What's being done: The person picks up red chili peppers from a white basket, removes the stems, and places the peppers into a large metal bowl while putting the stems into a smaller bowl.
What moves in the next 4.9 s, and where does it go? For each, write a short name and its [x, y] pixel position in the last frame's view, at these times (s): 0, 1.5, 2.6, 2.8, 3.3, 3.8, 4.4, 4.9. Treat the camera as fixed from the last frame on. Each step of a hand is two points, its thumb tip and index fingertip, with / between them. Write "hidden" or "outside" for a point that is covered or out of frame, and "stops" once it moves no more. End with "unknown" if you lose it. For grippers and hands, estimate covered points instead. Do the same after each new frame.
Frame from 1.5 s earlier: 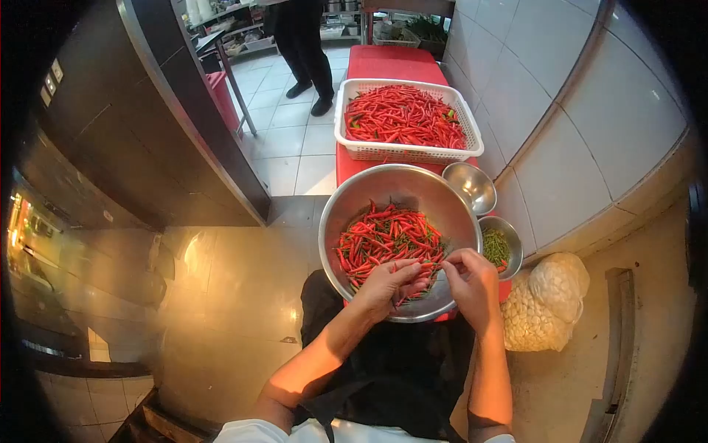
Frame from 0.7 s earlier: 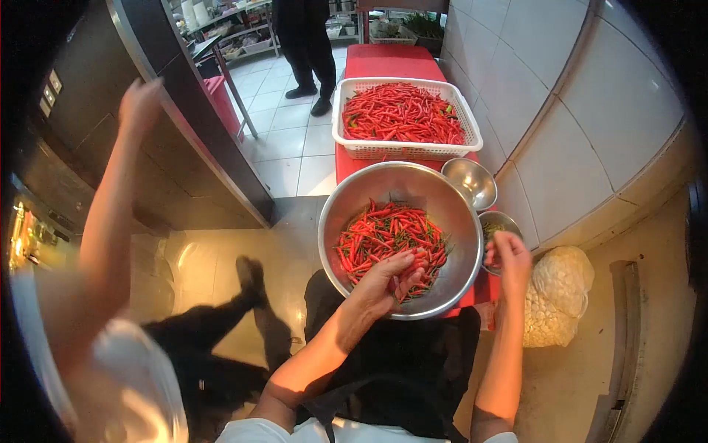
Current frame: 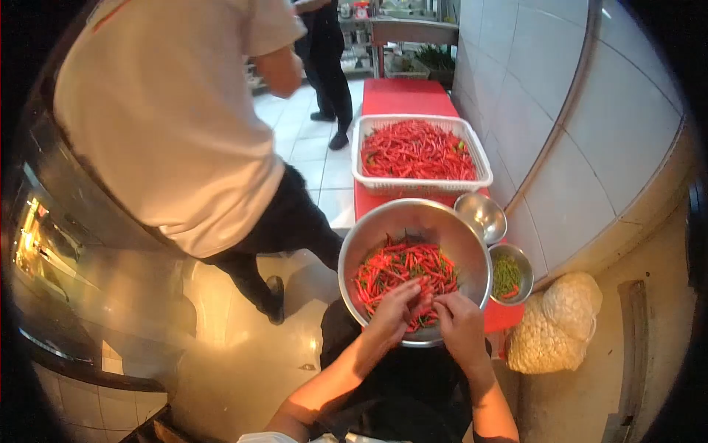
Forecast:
handful of red chili peppers: hidden hidden hidden hidden hidden hidden [416, 313] [409, 298]
left hand: [416, 286]/[423, 280] [433, 295]/[439, 285] [417, 131]/[423, 142] [414, 161]/[415, 167] [391, 281]/[392, 271] [404, 322]/[401, 297] [405, 315]/[405, 306] [415, 295]/[419, 293]
right hand: [440, 305]/[441, 301] [450, 298]/[446, 298] [438, 317]/[440, 310] [438, 320]/[439, 314] [436, 318]/[438, 314] [434, 319]/[436, 317] [433, 319]/[437, 317] [433, 302]/[442, 279]

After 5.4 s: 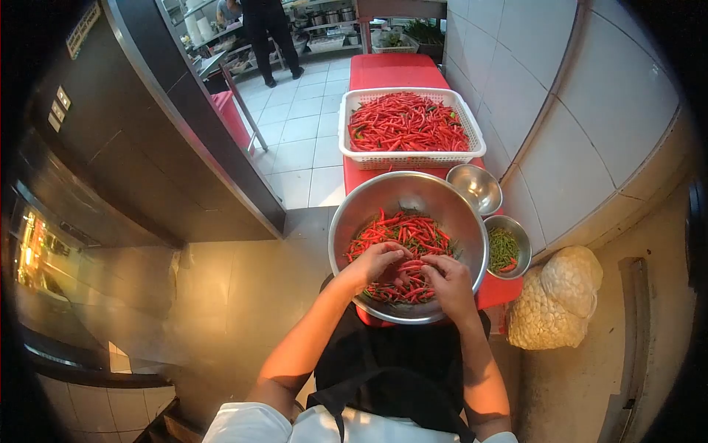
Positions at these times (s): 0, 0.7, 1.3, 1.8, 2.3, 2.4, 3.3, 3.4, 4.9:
handful of red chili peppers: [405, 267] [410, 266] [413, 269] [414, 275] [413, 268] [411, 268] [414, 273] [408, 270] [420, 276]
left hand: [400, 253]/[408, 257] [415, 263]/[420, 260] [415, 259]/[418, 262] [415, 264]/[417, 269] [410, 257]/[415, 262] [410, 258]/[415, 263] [412, 265]/[417, 267] [408, 260]/[414, 265] [420, 267]/[424, 273]
right hand: [427, 268]/[426, 261] [425, 264]/[422, 258] [429, 265]/[425, 258] [430, 266]/[426, 268] [427, 263]/[423, 261] [421, 264]/[422, 261] [436, 256]/[432, 258] [471, 247]/[466, 248] [442, 265]/[436, 269]

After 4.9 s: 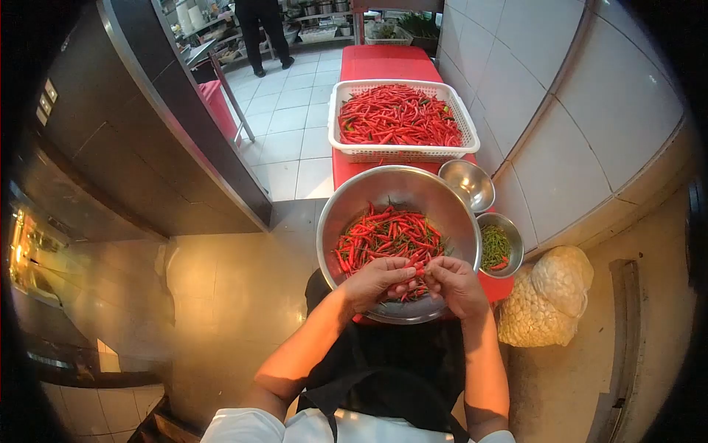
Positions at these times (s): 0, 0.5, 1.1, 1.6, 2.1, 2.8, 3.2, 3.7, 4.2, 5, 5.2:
handful of red chili peppers: [413, 276] [391, 260] [394, 272] [401, 272] [397, 276] [390, 263] [405, 264] [408, 262] [392, 261] hidden hidden
left hand: [413, 266]/[417, 272] [386, 241]/[404, 242] [395, 251]/[408, 253] [400, 257]/[410, 263] [406, 260]/[411, 267] [384, 235]/[391, 242] [403, 248]/[410, 249] [410, 259]/[415, 257] [392, 252]/[402, 250] [395, 177]/[397, 181] [370, 211]/[373, 208]
right hand: [435, 265]/[429, 268] [443, 261]/[447, 258] [412, 265]/[411, 258] [427, 266]/[424, 262] [438, 258]/[435, 259] [402, 285]/[395, 276] [420, 265]/[420, 260] [423, 261]/[422, 266] [510, 242]/[515, 234] [430, 285]/[431, 282] [429, 277]/[427, 270]

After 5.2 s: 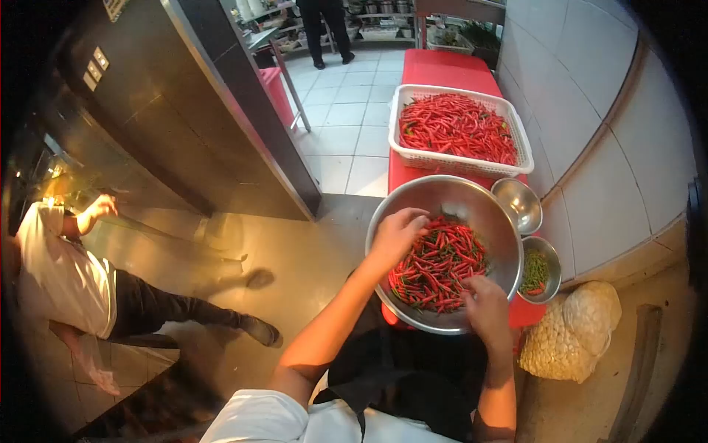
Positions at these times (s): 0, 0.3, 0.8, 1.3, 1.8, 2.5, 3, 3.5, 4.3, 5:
handful of red chili peppers: hidden hidden [435, 287] [439, 291] [445, 277] [440, 274] [440, 266] [447, 274] [445, 280] [445, 285]
left hand: [423, 218]/[426, 216] [415, 244]/[418, 239] [423, 287]/[426, 281] [428, 290]/[429, 286] [436, 281]/[439, 275] [439, 277]/[442, 266] [438, 265]/[444, 259] [443, 275]/[449, 268] [448, 285]/[451, 286] [451, 290]/[455, 289]
right hand: [469, 292]/[468, 284] [449, 291]/[447, 286] [445, 289]/[446, 289] [450, 293]/[448, 292] [456, 282]/[453, 275] [478, 277]/[476, 269] [474, 278]/[470, 265] [461, 282]/[458, 279] [462, 281]/[459, 276] [475, 287]/[470, 286]

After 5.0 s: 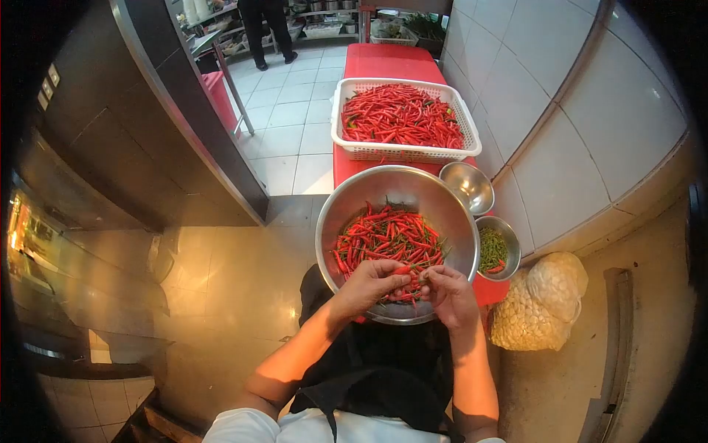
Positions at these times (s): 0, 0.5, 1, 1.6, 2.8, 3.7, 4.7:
handful of red chili peppers: hidden hidden hidden hidden hidden [428, 273] [403, 268]
left hand: [409, 278]/[413, 277] [409, 280]/[414, 279] [410, 279]/[413, 279] [411, 279]/[412, 271] [385, 187]/[389, 193] [416, 292]/[423, 281] [404, 261]/[409, 252]
right hand: [434, 272]/[427, 272] [432, 279]/[428, 284] [476, 250]/[493, 232] [425, 275]/[426, 275] [466, 284]/[467, 280] [449, 274]/[448, 269] [414, 273]/[416, 263]

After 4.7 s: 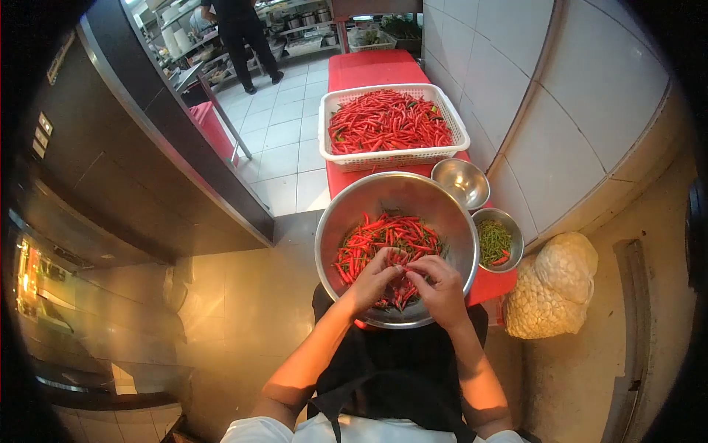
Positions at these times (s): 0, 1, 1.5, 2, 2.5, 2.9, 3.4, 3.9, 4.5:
left hand: [400, 265]/[406, 256] [394, 264]/[402, 250] [394, 265]/[402, 258] [402, 264]/[408, 259] [412, 274]/[416, 277] [395, 261]/[410, 259] [386, 259]/[398, 254] [399, 264]/[402, 265] [406, 271]/[410, 269]
right hand: [411, 277]/[412, 266] [417, 275]/[420, 268] [414, 277]/[417, 275] [409, 277]/[412, 270] [424, 267]/[420, 268] [439, 251]/[444, 241] [403, 290]/[410, 288] [426, 276]/[427, 276] [427, 274]/[423, 277]

